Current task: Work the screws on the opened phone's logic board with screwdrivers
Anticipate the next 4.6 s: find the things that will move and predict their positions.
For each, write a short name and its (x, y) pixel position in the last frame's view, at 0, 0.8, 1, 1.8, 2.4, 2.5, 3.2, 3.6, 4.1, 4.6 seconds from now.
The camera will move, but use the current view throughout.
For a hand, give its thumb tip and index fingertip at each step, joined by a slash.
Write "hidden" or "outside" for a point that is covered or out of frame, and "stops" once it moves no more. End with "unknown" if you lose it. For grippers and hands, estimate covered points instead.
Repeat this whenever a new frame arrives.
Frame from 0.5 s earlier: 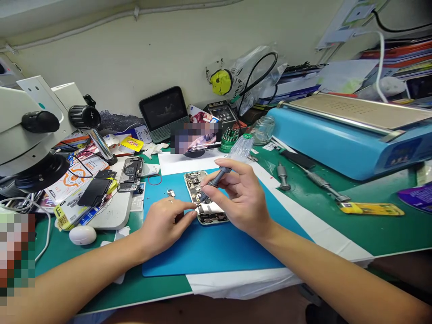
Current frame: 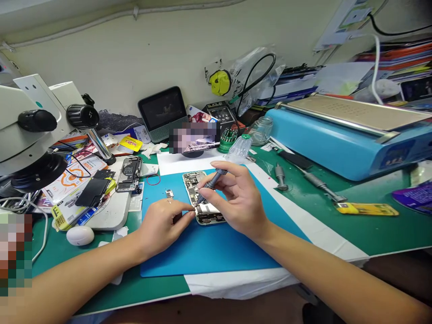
dark grey precision screwdriver: (212, 183) (209, 181) (210, 182) (212, 181) (211, 183) (211, 183) (207, 185) (205, 190) (211, 188) (221, 178)
left hand: (194, 211)/(196, 214) (190, 205)/(192, 211) (191, 205)/(193, 211) (190, 208)/(193, 207) (189, 208)/(194, 210) (189, 209)/(194, 211) (189, 208)/(193, 211) (192, 209)/(194, 212) (187, 205)/(193, 204) (211, 252)/(209, 231)
right hand: (202, 190)/(210, 167) (203, 190)/(210, 165) (202, 190)/(212, 165) (203, 189)/(216, 165) (200, 191)/(212, 166) (199, 192)/(211, 166) (197, 195)/(206, 169) (195, 199)/(202, 174) (201, 196)/(209, 171) (213, 184)/(222, 157)

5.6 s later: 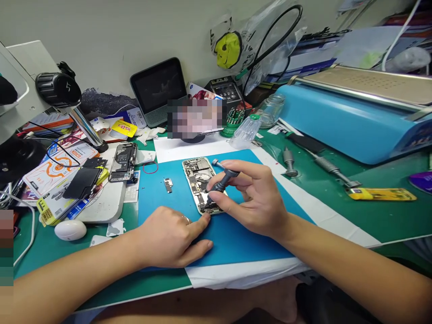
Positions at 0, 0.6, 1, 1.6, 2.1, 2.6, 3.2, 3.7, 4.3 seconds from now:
dark grey precision screwdriver: (221, 183) (218, 185) (213, 185) (212, 185) (211, 186) (210, 186) (210, 185) (210, 186) (207, 188)
right hand: (210, 193)/(219, 168) (209, 193)/(218, 166) (204, 192)/(212, 165) (203, 195)/(209, 169) (205, 195)/(207, 171) (205, 194)/(207, 169) (205, 194)/(205, 170) (205, 195)/(204, 170) (205, 195)/(202, 172)

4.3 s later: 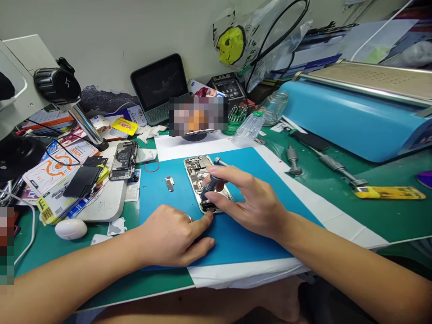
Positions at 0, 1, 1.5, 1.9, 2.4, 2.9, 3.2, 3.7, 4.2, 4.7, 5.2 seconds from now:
dark grey precision screwdriver: (211, 186) (217, 175) (218, 175) (219, 175) (216, 179) (216, 175) (214, 177) (212, 179) (210, 183) (208, 188) (207, 187)
left hand: (211, 240)/(211, 218) (198, 207)/(202, 203) (196, 204)/(199, 208) (196, 204)/(199, 208) (199, 204)/(200, 203) (212, 231)/(209, 215) (214, 237)/(206, 214) (215, 236)/(205, 215) (214, 234)/(206, 214) (214, 234)/(207, 214) (211, 232)/(206, 214)
right hand: (208, 193)/(205, 170) (216, 177)/(221, 150) (213, 184)/(222, 153) (210, 188)/(222, 156) (209, 189)/(219, 159) (211, 182)/(216, 154) (208, 185)/(211, 159) (207, 187)/(209, 161) (207, 192)/(205, 166) (212, 191)/(202, 172) (208, 193)/(200, 170)

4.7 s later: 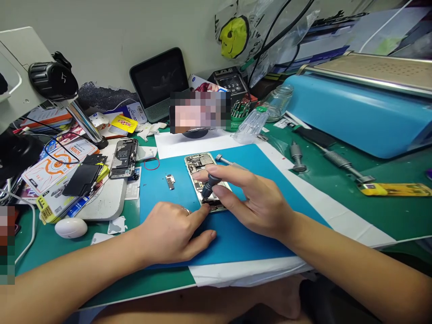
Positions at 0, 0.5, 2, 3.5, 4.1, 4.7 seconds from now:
dark grey precision screwdriver: (209, 185) (208, 185) (208, 186) (280, 124) (272, 141) (265, 156)
light grey precision screwdriver: (227, 163) (227, 163) (227, 163) (227, 163) (227, 163) (250, 130)
left hand: (215, 232)/(208, 212) (213, 230)/(207, 212) (211, 228)/(208, 211) (188, 204)/(193, 197) (188, 206)/(193, 202) (188, 206)/(193, 201)
right hand: (214, 188)/(204, 169) (209, 191)/(202, 167) (210, 193)/(202, 173) (254, 133)/(266, 117) (231, 151)/(230, 152) (241, 140)/(239, 127)

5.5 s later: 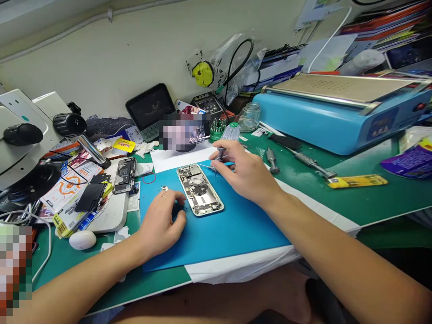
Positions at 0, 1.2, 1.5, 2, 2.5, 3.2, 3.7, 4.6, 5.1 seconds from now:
light grey precision screwdriver: (219, 155) (204, 177) (203, 178) (203, 178) (202, 180) (203, 180) (205, 185) (203, 186) (201, 186)
left hand: (180, 211)/(185, 206) (191, 208)/(194, 201) (191, 207)/(195, 208) (190, 208)/(195, 209) (191, 209)/(195, 210) (192, 211)/(194, 206) (188, 217)/(202, 213) (197, 218)/(202, 212) (198, 217)/(201, 218)
right hand: (213, 162)/(210, 146) (199, 180)/(205, 164) (198, 181)/(204, 165) (199, 182)/(205, 165) (196, 187)/(202, 169) (198, 185)/(204, 167) (202, 194)/(196, 177) (201, 193)/(201, 176) (200, 190)/(203, 174)

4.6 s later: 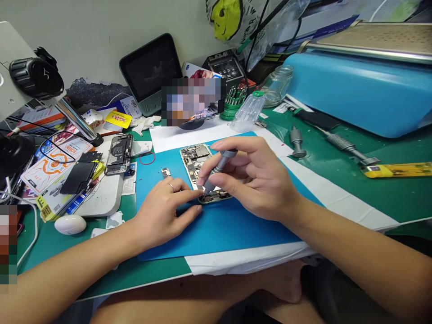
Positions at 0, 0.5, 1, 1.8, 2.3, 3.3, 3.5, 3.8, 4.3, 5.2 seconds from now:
left hand: (199, 206)/(205, 198) (200, 204)/(204, 206) (201, 204)/(202, 208) (201, 207)/(204, 206) (202, 205)/(205, 207) (203, 204)/(204, 208) (203, 205)/(204, 208) (202, 204)/(202, 210) (203, 206)/(204, 205) (192, 204)/(207, 200)
right hand: (210, 178)/(214, 155) (212, 173)/(217, 152) (212, 175)/(218, 152) (211, 177)/(217, 153) (211, 178)/(219, 154) (210, 177)/(220, 155) (209, 179)/(216, 156) (206, 183)/(214, 157) (204, 186)/(207, 154) (207, 184)/(200, 160)

